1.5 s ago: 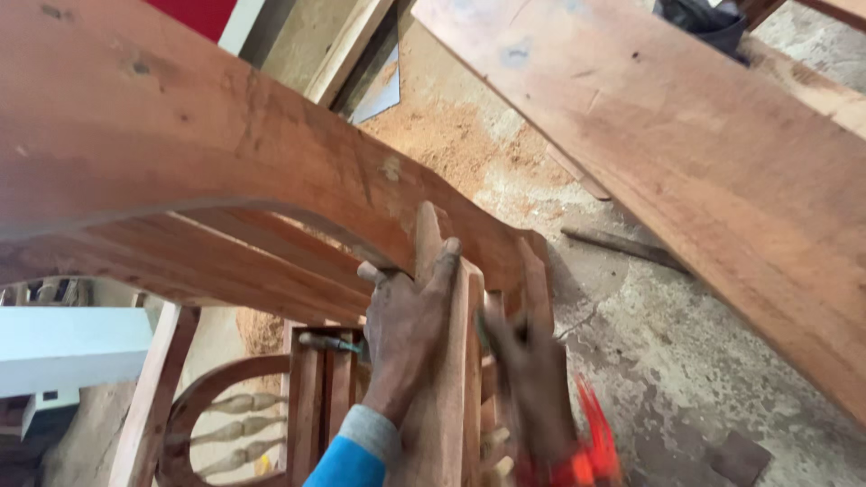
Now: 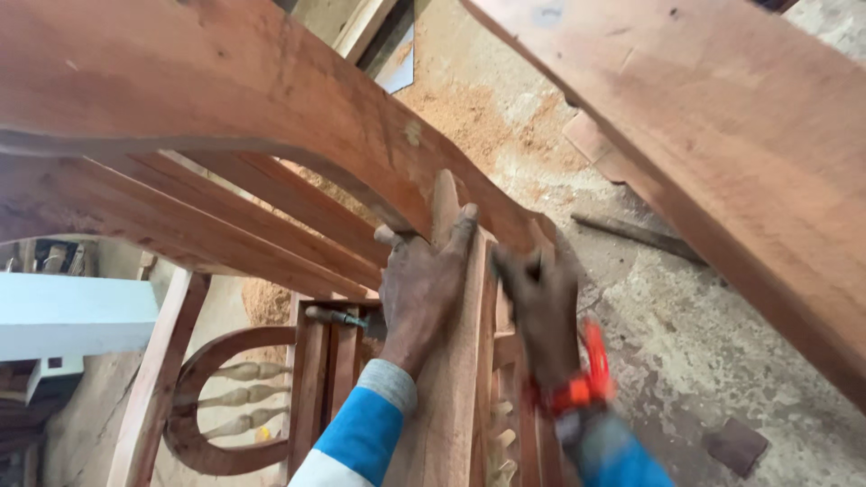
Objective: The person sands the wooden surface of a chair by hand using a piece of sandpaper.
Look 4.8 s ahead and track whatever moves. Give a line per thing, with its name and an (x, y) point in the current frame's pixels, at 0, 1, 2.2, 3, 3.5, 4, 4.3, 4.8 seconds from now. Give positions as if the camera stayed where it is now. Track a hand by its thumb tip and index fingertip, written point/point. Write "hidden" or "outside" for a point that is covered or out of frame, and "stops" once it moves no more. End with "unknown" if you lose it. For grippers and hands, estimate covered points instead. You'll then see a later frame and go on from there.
folded green-backed sandpaper: (499, 266) (482, 308) (460, 225) (457, 364) (465, 452) outside (603, 401) outside
left hand: (471, 210)/(432, 259) (442, 198)/(405, 206) (451, 191)/(446, 200) (407, 400)/(413, 360) (431, 410)/(432, 364) (429, 417)/(432, 373) outside outside
right hand: (500, 276)/(510, 297) (487, 333)/(521, 344) (507, 266)/(449, 226) (505, 430)/(443, 400) (502, 479)/(438, 448) outside (637, 464)/(604, 374) outside/(515, 472)

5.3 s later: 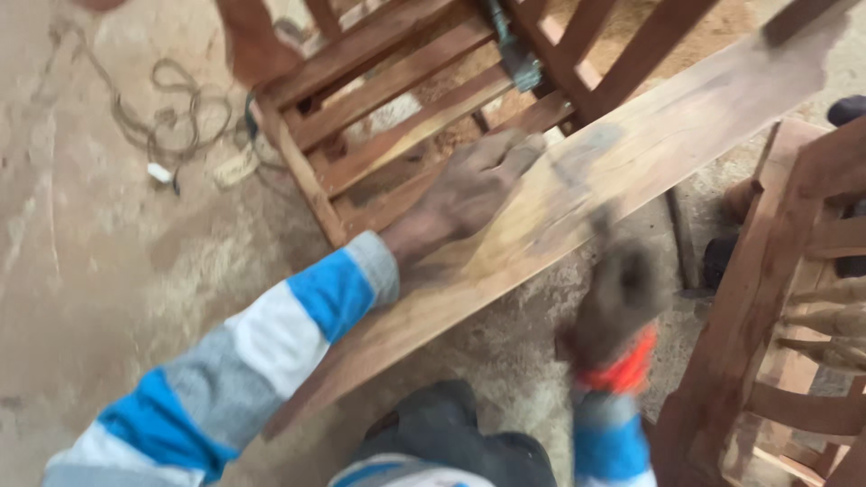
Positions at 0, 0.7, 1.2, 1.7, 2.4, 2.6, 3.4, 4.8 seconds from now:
folded green-backed sandpaper: (601, 221) (657, 184) (594, 231) (564, 248) (713, 149) (681, 176) (685, 194) (772, 100)
left hand: (535, 144)/(523, 169) (585, 112)/(567, 100) (591, 129)/(574, 90) (721, 88)/(694, 55) (777, 73)/(729, 51) (760, 85)/(720, 59) (777, 117)/(778, 56) (829, 52)/(777, 40)
right hand: (604, 256)/(595, 257) (653, 219)/(657, 209) (655, 220)/(659, 209) (582, 273)/(590, 255) (712, 178)/(710, 174) (702, 180)/(709, 166) (702, 199)/(719, 173) (764, 140)/(772, 126)

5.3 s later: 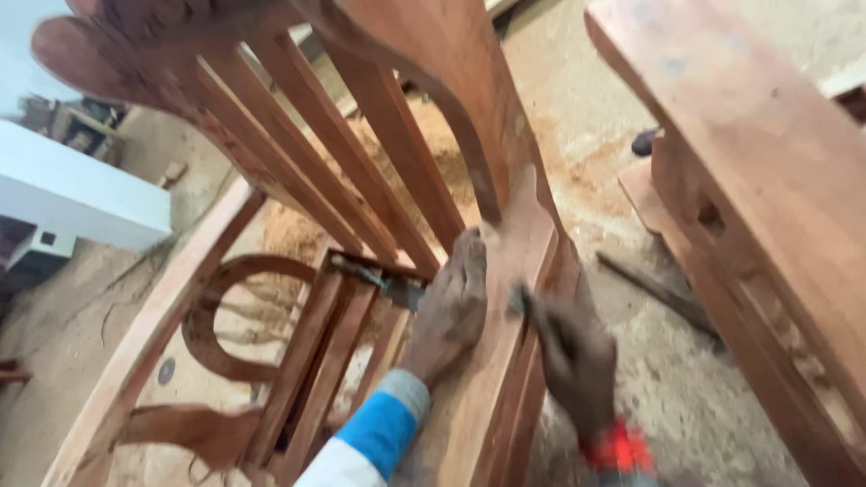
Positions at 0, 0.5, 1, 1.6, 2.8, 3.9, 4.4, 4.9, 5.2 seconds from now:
folded green-backed sandpaper: (518, 300) (517, 283) (513, 233) (521, 220) (523, 222) (542, 223) (565, 253) (570, 237) (548, 219)
left hand: (472, 249)/(468, 234) (490, 251)/(479, 211) (493, 264)/(471, 224) (495, 271)/(472, 230) (500, 268)/(473, 233) (490, 271)/(464, 233) (499, 262)/(471, 224) (494, 261)/(466, 226) (491, 257)/(466, 224)
right hand: (531, 312)/(523, 293) (533, 277)/(523, 261) (533, 256)/(529, 247) (540, 249)/(534, 229) (552, 231)/(534, 214) (561, 232)/(541, 231) (564, 236)/(554, 241) (583, 216)/(572, 218) (567, 217)/(556, 210)

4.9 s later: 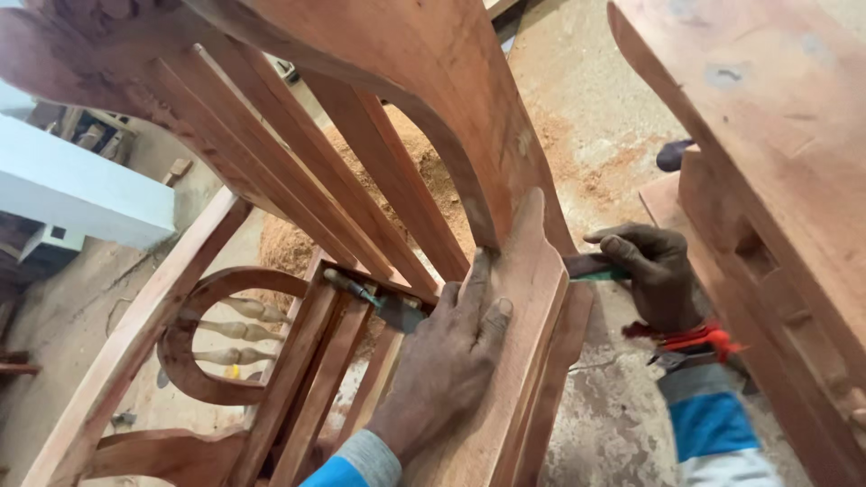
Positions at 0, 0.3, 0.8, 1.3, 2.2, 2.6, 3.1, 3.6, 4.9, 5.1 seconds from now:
folded green-backed sandpaper: (593, 268) (569, 252) (544, 256) (521, 273) (504, 380) (546, 324) (518, 476) outside outside outside
left hand: (503, 311)/(473, 258) (500, 304)/(473, 256) (503, 314)/(474, 253) (500, 317)/(476, 262) (494, 314)/(478, 269) (502, 309)/(484, 258) (515, 263)/(492, 221) unknown
right hand: (609, 246)/(596, 245) (592, 251)/(579, 241) (563, 267)/(557, 258) (547, 286)/(545, 272) (532, 358)/(527, 350) (542, 377)/(536, 371) (531, 475)/(524, 439) outside outside outside

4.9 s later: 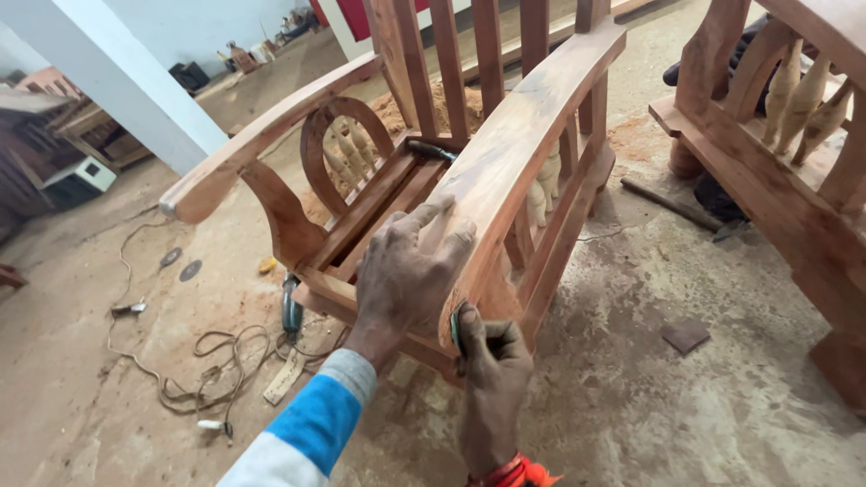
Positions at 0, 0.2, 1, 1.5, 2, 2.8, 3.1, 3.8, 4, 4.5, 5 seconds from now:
folded green-backed sandpaper: (459, 326) (490, 284) (473, 299) (473, 291) (464, 328) (483, 335) (490, 327) (482, 328) (476, 320) (488, 300) (482, 308)
left hand: (470, 232)/(447, 198) (478, 240)/(461, 210) (455, 224)/(442, 202) (452, 222)/(441, 200) (452, 225)/(434, 198) (459, 232)/(441, 199) (469, 247)/(451, 213) (462, 249)/(454, 209) (465, 241)/(457, 210) (484, 236)/(470, 208) (467, 235)/(462, 208)
right hand: (473, 305)/(474, 331) (499, 277)/(498, 304) (480, 292)/(491, 316) (478, 288)/(495, 312) (477, 308)/(489, 334) (491, 314)/(481, 333) (494, 317)/(487, 337) (491, 316)/(488, 343) (488, 317)/(487, 345) (495, 295)/(494, 328) (490, 261)/(505, 228)

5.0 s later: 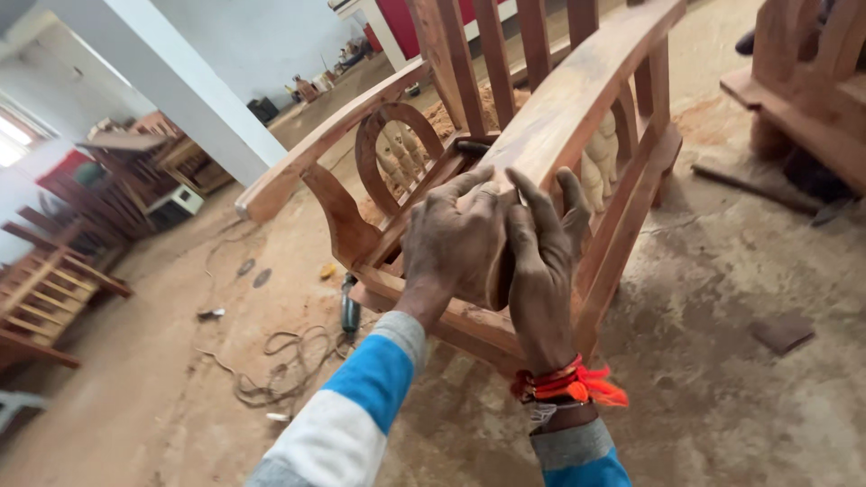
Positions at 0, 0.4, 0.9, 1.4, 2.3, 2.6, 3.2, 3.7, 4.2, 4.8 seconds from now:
folded green-backed sandpaper: (506, 264) (518, 228) (525, 236) (498, 250) hidden hidden hidden hidden hidden (476, 273)
left hand: (490, 193)/(487, 171) (471, 194)/(477, 168) (465, 190)/(468, 167) (448, 193)/(453, 159) (430, 200)/(427, 160) (430, 200)/(427, 161) (426, 196)/(421, 165) (425, 191)/(419, 162) (414, 183)/(412, 161) (404, 176)/(415, 165)
right hand: (512, 211)/(529, 179) (533, 189)/(530, 171) (547, 168)/(525, 178) (526, 144)/(516, 200) (475, 191)/(497, 225) (500, 190)/(496, 205) (495, 172)/(493, 203) (512, 186)/(516, 222) (514, 171)/(529, 207) (505, 232)/(528, 263)

